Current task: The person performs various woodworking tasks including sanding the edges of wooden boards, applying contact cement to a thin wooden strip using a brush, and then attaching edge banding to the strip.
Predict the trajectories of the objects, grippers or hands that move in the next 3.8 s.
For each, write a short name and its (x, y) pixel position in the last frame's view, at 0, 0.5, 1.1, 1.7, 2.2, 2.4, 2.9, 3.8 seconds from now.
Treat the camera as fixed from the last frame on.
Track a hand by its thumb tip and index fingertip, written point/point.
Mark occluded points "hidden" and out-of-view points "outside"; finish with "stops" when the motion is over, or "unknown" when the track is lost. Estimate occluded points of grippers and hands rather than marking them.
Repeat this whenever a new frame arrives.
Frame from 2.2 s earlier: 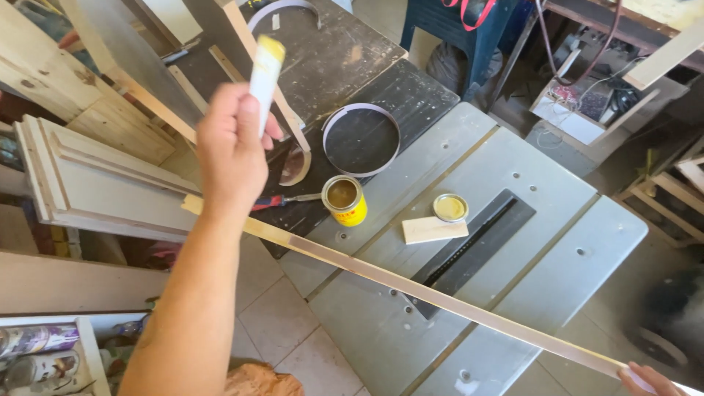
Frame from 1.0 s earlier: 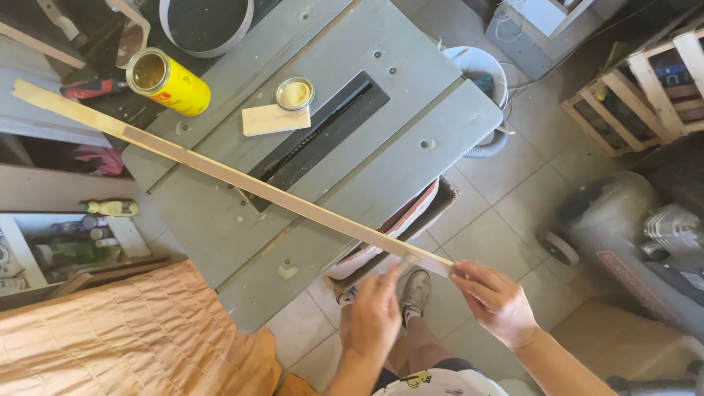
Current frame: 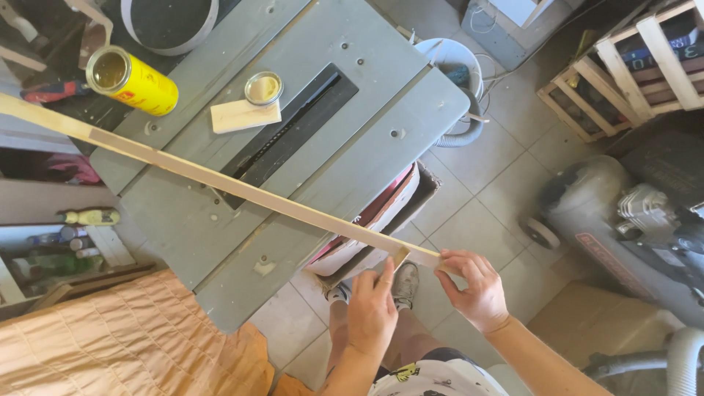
small white glue spreader stick: (394, 264) (408, 273) (415, 278) (409, 275) (403, 275) (414, 273) (374, 256) (381, 260)
left hand: (387, 289)/(394, 260) (388, 290)/(406, 265) (394, 295)/(409, 269) (394, 296)/(409, 267) (393, 292)/(408, 264) (396, 291)/(412, 262) (368, 282)/(372, 254) (373, 287)/(379, 255)
right hand: (437, 269)/(446, 268) (437, 270)/(450, 262) (438, 271)/(440, 262) (438, 270)/(446, 261) (439, 269)/(445, 259) (440, 267)/(443, 259) (441, 267)/(443, 258) (431, 268)/(437, 258)

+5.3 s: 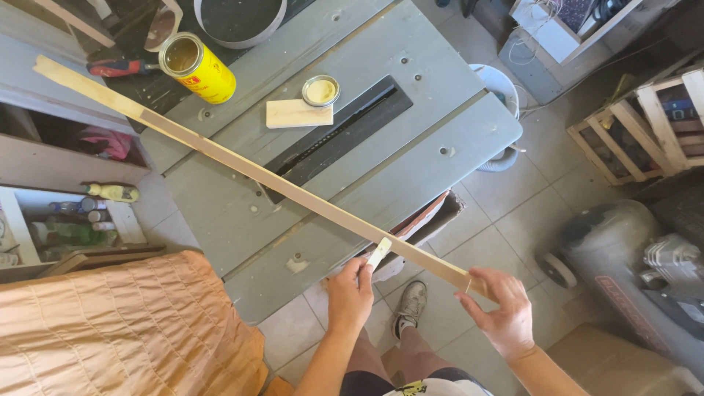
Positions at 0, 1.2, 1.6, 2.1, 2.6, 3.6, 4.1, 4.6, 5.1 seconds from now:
small white glue spreader stick: (375, 257) (374, 258) (373, 258) (354, 252) (391, 264) (406, 275) (428, 279) (431, 284) (411, 271)
left hand: (366, 267)/(371, 264) (364, 267)/(368, 270) (361, 267)/(367, 271) (345, 262)/(353, 267) (376, 269)/(380, 275) (396, 285)/(400, 293) (419, 288)/(423, 294) (410, 284)/(413, 292) (396, 275)/(401, 282)
right hand: (457, 294)/(474, 272) (461, 297)/(467, 286) (461, 295)/(468, 281) (466, 295)/(472, 279) (464, 295)/(470, 280) (463, 289)/(473, 281) (464, 288)/(475, 281) (466, 286)/(475, 280) (458, 287)/(474, 261)

